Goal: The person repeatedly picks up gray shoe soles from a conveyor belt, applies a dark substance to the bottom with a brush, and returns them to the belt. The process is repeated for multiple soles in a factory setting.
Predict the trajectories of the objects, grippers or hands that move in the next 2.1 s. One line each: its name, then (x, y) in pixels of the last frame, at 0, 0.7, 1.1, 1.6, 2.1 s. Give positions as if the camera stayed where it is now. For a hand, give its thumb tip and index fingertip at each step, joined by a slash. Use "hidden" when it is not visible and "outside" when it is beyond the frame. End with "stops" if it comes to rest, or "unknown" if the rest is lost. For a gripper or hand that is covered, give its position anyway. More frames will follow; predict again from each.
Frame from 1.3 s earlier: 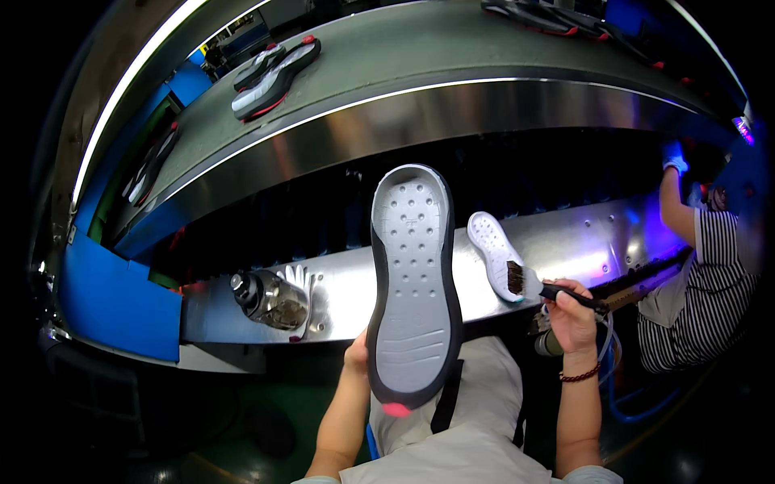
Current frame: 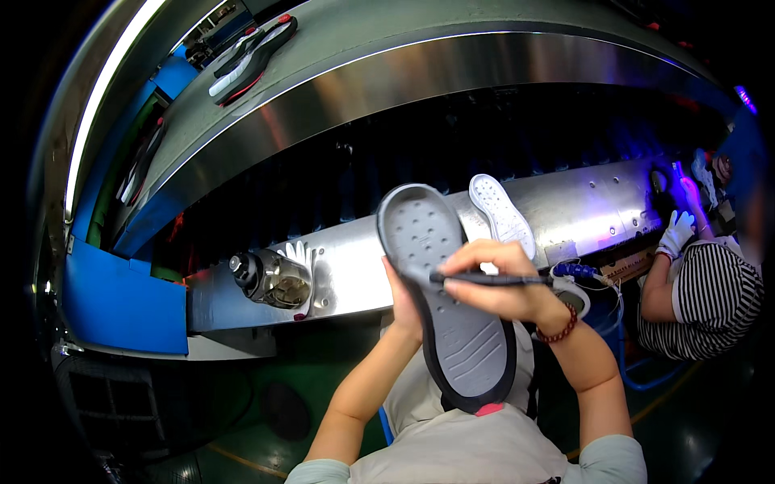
gray shoe sole with black rim and red tip: (448, 302) (421, 278) (398, 258) (416, 269) (398, 253)
black-handled brush: (487, 280) (487, 306) (501, 311) (499, 313) (518, 306)
left hand: (378, 257)/(433, 236) (348, 256)/(395, 224) (321, 250)/(366, 209) (341, 255)/(388, 219) (318, 250)/(371, 208)
right hand: (459, 285)/(451, 270) (468, 317)/(458, 297) (487, 331)/(477, 318) (487, 330)/(478, 316) (504, 330)/(495, 317)

